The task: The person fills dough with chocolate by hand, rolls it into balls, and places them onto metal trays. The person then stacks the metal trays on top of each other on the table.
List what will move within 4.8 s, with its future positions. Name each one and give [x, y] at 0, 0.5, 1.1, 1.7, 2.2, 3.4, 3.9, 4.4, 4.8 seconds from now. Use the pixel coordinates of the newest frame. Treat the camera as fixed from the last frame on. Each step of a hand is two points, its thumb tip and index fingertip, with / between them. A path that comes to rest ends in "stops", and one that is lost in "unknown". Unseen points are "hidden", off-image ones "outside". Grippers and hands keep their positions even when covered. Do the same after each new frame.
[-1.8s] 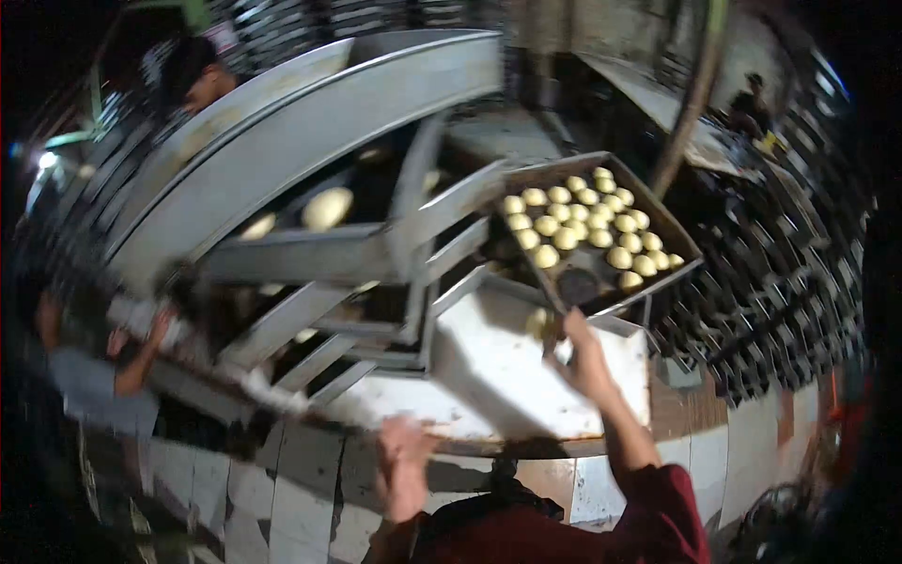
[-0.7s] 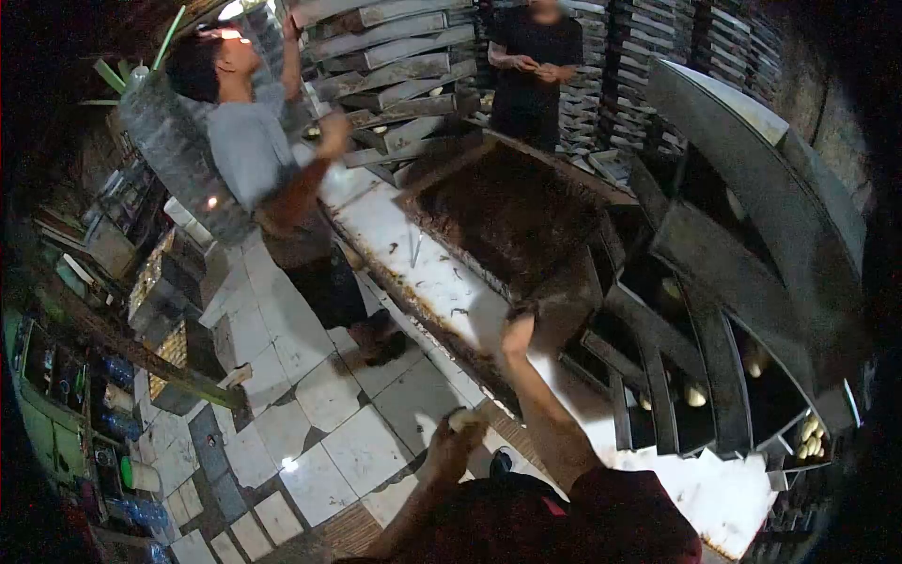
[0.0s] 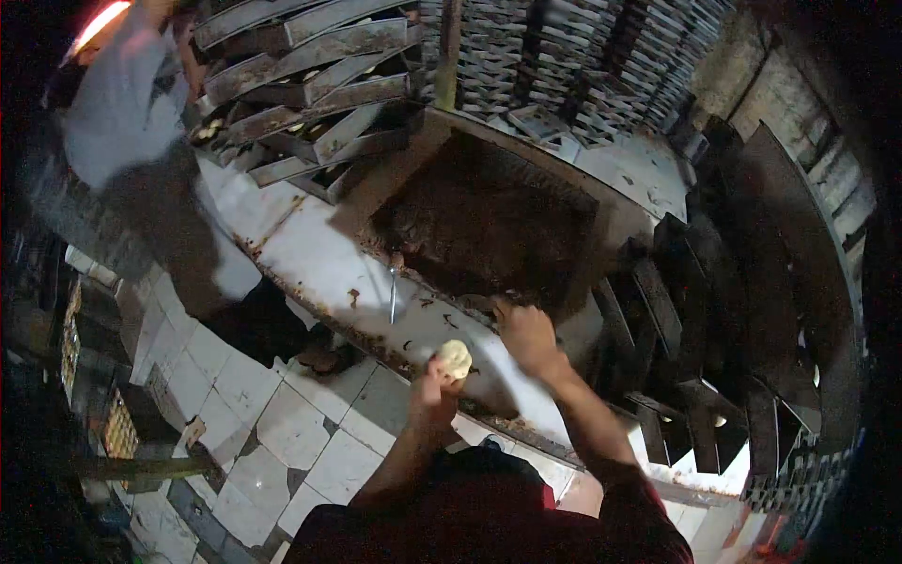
metal baking tray: [803, 254] [803, 254] [803, 254] [803, 254] [803, 254] [803, 254] [803, 254] [787, 294] [790, 298]
small metal spatula: [481, 303] [547, 351] [578, 405] stops
pale dough ball: [452, 360] [495, 368] [555, 515] outside [725, 549] [733, 503] [745, 475] hidden [848, 329]
left hand: [442, 363]/[455, 357] [464, 379]/[478, 348] [549, 527]/[548, 492] outside/[645, 556] [725, 552]/[732, 540] [730, 501]/[734, 492] [736, 502]/[731, 505] [754, 476]/[764, 455] [776, 463]/[772, 449]
right hand: [501, 315]/[499, 308] [543, 382]/[541, 362] [560, 496]/[548, 490] outside [725, 549]/[727, 544] [726, 511]/[735, 506] [744, 475]/[744, 463] unknown

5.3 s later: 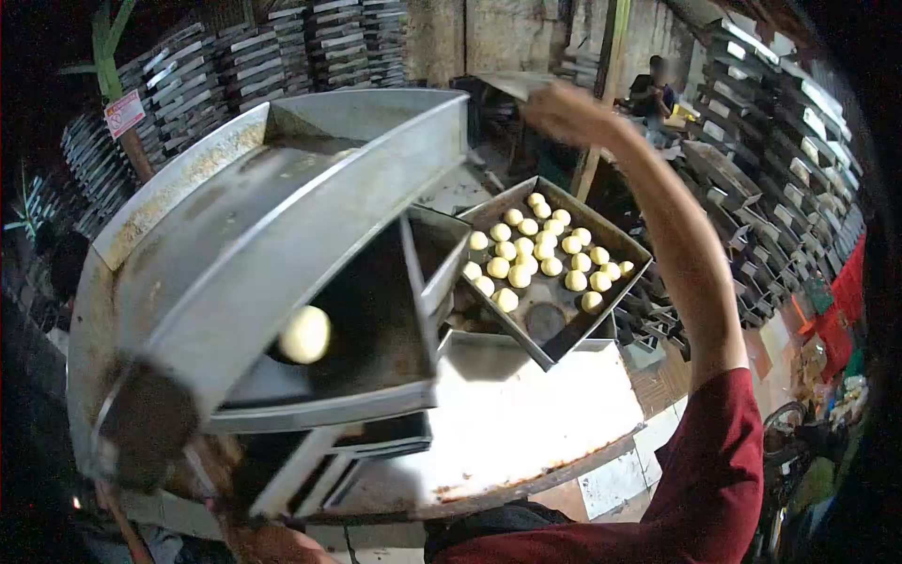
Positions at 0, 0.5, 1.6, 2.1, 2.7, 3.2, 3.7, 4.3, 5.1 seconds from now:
metal baking tray: [268, 233] [216, 215] stops
small metal spatula: hidden hidden [193, 495] [196, 453] [156, 436] [223, 443] [235, 454] stops
pale dough ball: [592, 300] [575, 314] outside [214, 502] [184, 480] [139, 480] [202, 560] outside [536, 513]
left hand: [266, 524]/[251, 500] [430, 561]/[420, 539] outside [207, 504]/[205, 494] [168, 479]/[178, 474] [129, 490]/[131, 478] outside/[183, 542] outside [549, 518]/[554, 508]
right hand: [523, 114]/[525, 113] [583, 324]/[581, 299] [214, 544]/[220, 549] [203, 466]/[206, 451] [164, 438]/[165, 432] [240, 464]/[222, 452] [179, 540]/[191, 543] outside [549, 512]/[547, 503]

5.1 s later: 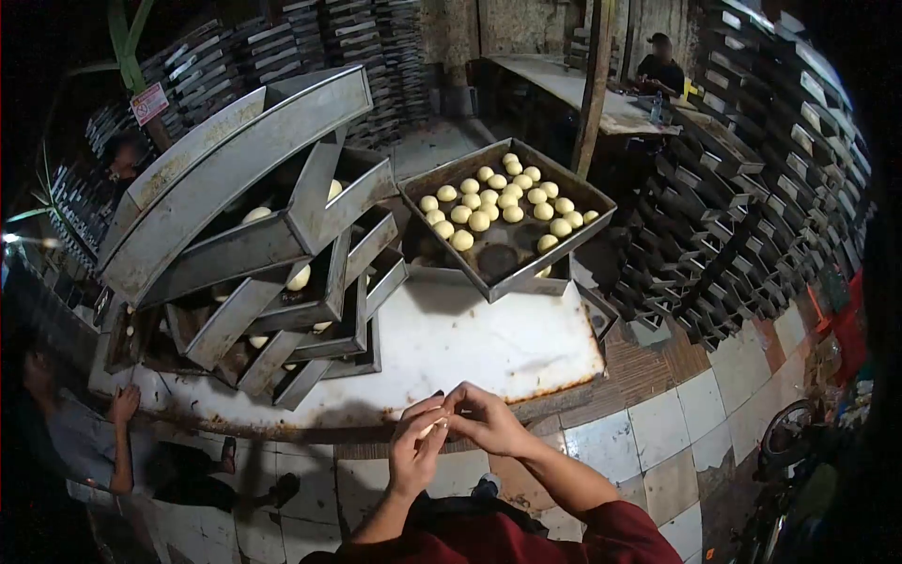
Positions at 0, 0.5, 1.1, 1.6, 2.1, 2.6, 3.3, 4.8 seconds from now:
metal baking tray: [233, 176] [233, 176] [225, 206] [210, 222] [232, 160] stops
small metal spatula: [226, 377] [226, 377] [226, 377] [226, 377] [226, 377] [226, 377] [226, 377] [198, 372]
pale dough ball: [438, 420] [438, 377] [133, 118] [165, 210] stops
pale dough ball: [547, 244] [547, 244] hidden hidden [545, 240] [424, 419] [285, 557] [153, 365]
left hand: [441, 421]/[444, 408] [348, 444]/[372, 423] [208, 355]/[216, 336] [173, 356]/[182, 334] [308, 459]/[299, 440] [365, 487]/[390, 467] [274, 558]/[280, 550] [140, 369]/[148, 360]
right hand: [447, 418]/[447, 408] [422, 385]/[432, 372] [134, 153]/[141, 127] [119, 222]/[131, 194] [541, 236]/[539, 232] [422, 434]/[420, 426] [245, 470]/[246, 467] [206, 387]/[190, 369]

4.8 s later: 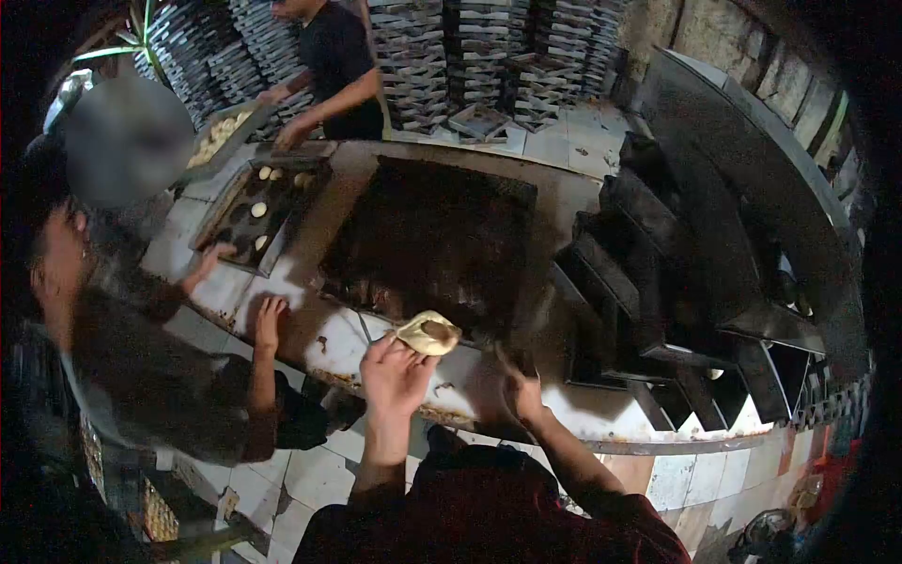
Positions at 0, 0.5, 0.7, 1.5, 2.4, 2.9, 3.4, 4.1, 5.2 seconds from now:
metal baking tray: [761, 162] [761, 162] [761, 162] [761, 162] [761, 162] [759, 220] [738, 232] [747, 174] [747, 174]
small metal spatula: [499, 354] [535, 377] [535, 377] hidden hidden hidden hidden hidden [533, 376]
pale dough ball: [428, 334] [506, 462] [515, 497] [688, 483] [735, 425] hidden [802, 200] hidden hidden
pale dough ball: [730, 281] [730, 281] [730, 281] [730, 281] [730, 281] hidden hidden [704, 301] [481, 488]
left hand: [396, 340]/[416, 323] [504, 470]/[513, 446] [509, 498]/[517, 481] [706, 490]/[703, 476] [747, 421]/[749, 414] [801, 436]/[803, 404] [746, 417]/[752, 405] [728, 483]/[724, 473] [536, 540]/[524, 527]
right hand: [509, 378]/[494, 349] [521, 458]/[510, 452] [546, 512]/[542, 503] [709, 505]/[716, 499] [757, 432]/[763, 418] unknown

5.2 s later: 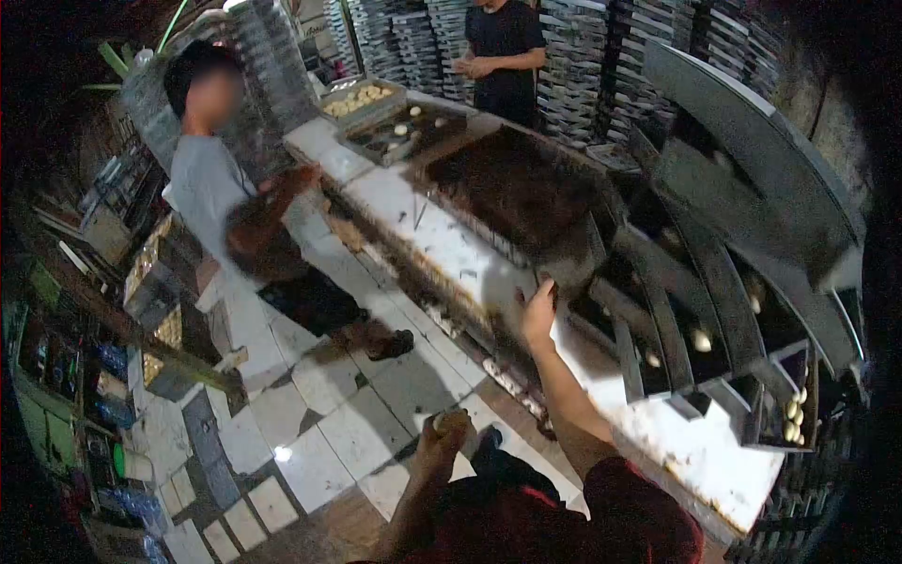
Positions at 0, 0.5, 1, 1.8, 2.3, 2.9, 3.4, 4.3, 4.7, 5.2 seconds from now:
metal baking tray: [761, 155] [761, 155] [761, 155] [761, 155] [761, 155] [761, 155] [761, 155] [749, 217] [758, 214] [766, 167]
small metal spatula: [537, 279] [508, 220] [481, 213] [541, 290] stops
pale dough ball: [451, 423] [494, 296] [464, 236] [478, 295] [484, 379] [658, 483] [736, 479] hidden [819, 175] hidden
left hand: [457, 423]/[456, 413] [493, 296]/[494, 292] [446, 222]/[460, 226] [470, 282]/[482, 272] [487, 376]/[491, 357] [664, 485]/[672, 471] [747, 472]/[750, 469] [697, 356]/[698, 346] [736, 343]/[729, 328] [692, 488]/[693, 470]
right hand: [523, 294]/[539, 285] [505, 228]/[502, 223] [484, 211]/[483, 195] [484, 255]/[479, 269] [498, 400]/[505, 387] [664, 510]/[675, 507] [735, 506]/[748, 495] unknown

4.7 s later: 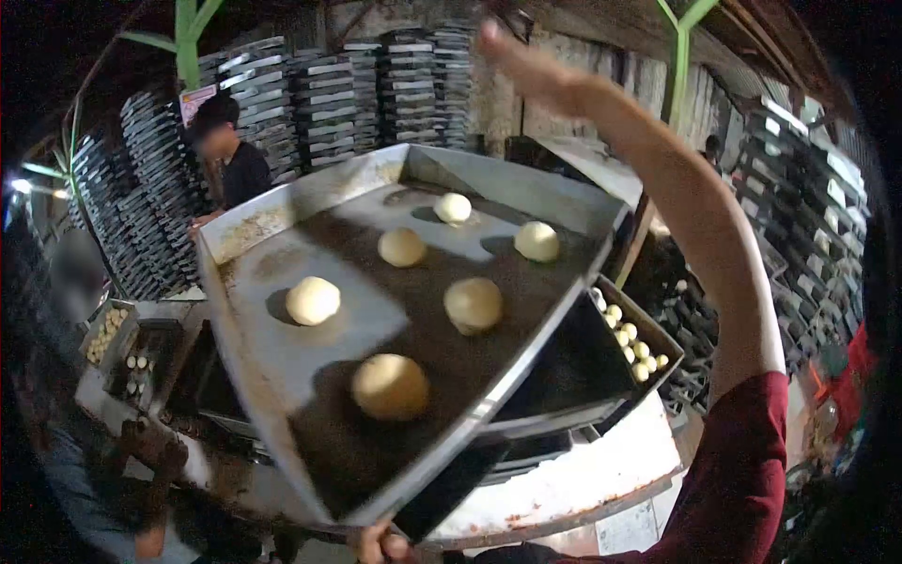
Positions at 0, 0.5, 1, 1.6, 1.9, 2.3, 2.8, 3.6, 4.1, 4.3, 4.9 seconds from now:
metal baking tray: [402, 310] [386, 251] stops
small metal spatula: [295, 474] [295, 474] [295, 474] [295, 474] [275, 462] [228, 430] [221, 450] [296, 477] [296, 477] [296, 477] hidden
pale dough ball: hidden [568, 381] outside outside outside [217, 495] [182, 441] [237, 529] outside outside outside
left hand: [379, 533]/[381, 505] outside outside outside outside/[298, 562] [224, 504]/[235, 494] [185, 448]/[196, 444] [249, 533]/[253, 521] outside outside outside/[552, 558]
right hand: [489, 44]/[488, 62] [559, 374]/[562, 366] outside [311, 553]/[317, 550] [267, 467]/[271, 457] [228, 443]/[224, 439] [224, 462]/[213, 446] [251, 539]/[251, 526] outside outside outside

